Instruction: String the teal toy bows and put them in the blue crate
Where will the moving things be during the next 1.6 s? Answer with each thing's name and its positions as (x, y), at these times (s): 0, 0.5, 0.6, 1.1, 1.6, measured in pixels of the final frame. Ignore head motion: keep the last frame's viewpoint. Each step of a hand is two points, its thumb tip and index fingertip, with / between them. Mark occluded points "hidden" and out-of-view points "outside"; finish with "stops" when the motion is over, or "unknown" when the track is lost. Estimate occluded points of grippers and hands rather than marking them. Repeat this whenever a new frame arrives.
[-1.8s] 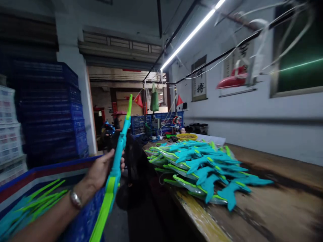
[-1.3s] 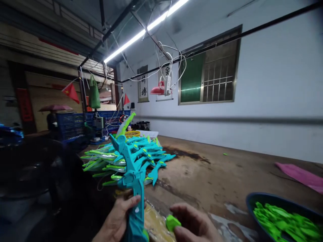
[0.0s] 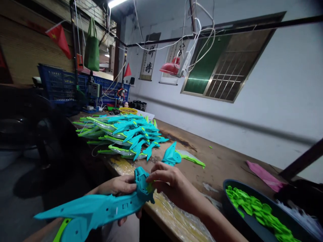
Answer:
teal and green toy bow: (141, 190) (139, 197) (141, 199) (143, 208) (143, 224)
small green plastic cap: (150, 186) (146, 194) (146, 195) (148, 209) (144, 231)
left hand: (141, 185)/(151, 184) (140, 194)/(150, 196) (141, 198)/(149, 200) (149, 226)/(150, 216) (147, 239)/(143, 239)
right hand: (151, 181)/(145, 186) (147, 188)/(138, 190) (149, 190)/(139, 186) (149, 210)/(142, 194) (152, 234)/(145, 224)

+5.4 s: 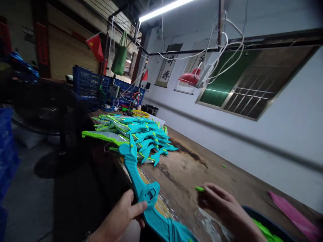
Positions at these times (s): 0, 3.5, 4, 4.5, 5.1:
teal and green toy bow: (150, 196) hidden hidden hidden outside

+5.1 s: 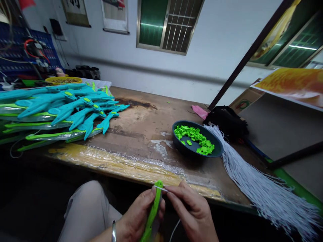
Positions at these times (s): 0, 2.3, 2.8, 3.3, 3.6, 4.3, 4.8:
teal and green toy bow: (153, 215) outside outside hidden hidden hidden hidden
white bow string: (174, 227) outside outside hidden hidden hidden hidden
left hand: (156, 188)/(163, 199) outside unknown

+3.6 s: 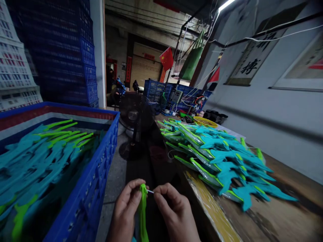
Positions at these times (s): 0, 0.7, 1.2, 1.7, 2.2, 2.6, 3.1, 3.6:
teal and green toy bow: (143, 218) (142, 222) (143, 222) (143, 217) (144, 222) (150, 224) (151, 230) (153, 233)
white bow string: (150, 192) (149, 193) (145, 197) (159, 213) (160, 218) (163, 221) (165, 228) (168, 232)
left hand: (140, 190)/(142, 183) (140, 191)/(141, 188) (142, 192)/(143, 189) (146, 189)/(149, 187) (152, 190)/(151, 200) (156, 196)/(156, 204) (158, 199)/(157, 209) (160, 202)/(158, 209)
right hand: (155, 192)/(153, 200) (151, 190)/(152, 199) (146, 198)/(145, 197) (163, 178)/(159, 188) (154, 196)/(156, 205) (155, 200)/(163, 204) (161, 205)/(163, 213) (163, 203)/(166, 211)

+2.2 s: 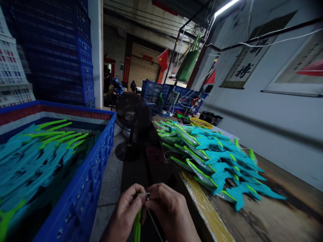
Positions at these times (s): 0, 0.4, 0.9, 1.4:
teal and green toy bow: (137, 225) (144, 227) (144, 233) (146, 237)
white bow string: (153, 220) (157, 223) (158, 231) (161, 235)
left hand: (146, 192)/(145, 202) (150, 198)/(150, 206) (152, 202)/(151, 211) (154, 204)/(152, 211)
right hand: (148, 198)/(149, 208) (149, 202)/(157, 206) (155, 207)/(157, 215) (157, 205)/(160, 213)

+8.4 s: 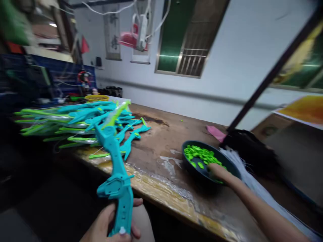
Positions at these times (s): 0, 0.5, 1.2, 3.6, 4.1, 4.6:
teal and green toy bow: hidden (90, 180) (95, 180) hidden (77, 167) (91, 167)
small green plastic cap: hidden hidden (105, 189) hidden (83, 161) hidden
small green plastic cap: hidden hidden hidden (196, 159) (166, 165) (80, 184)

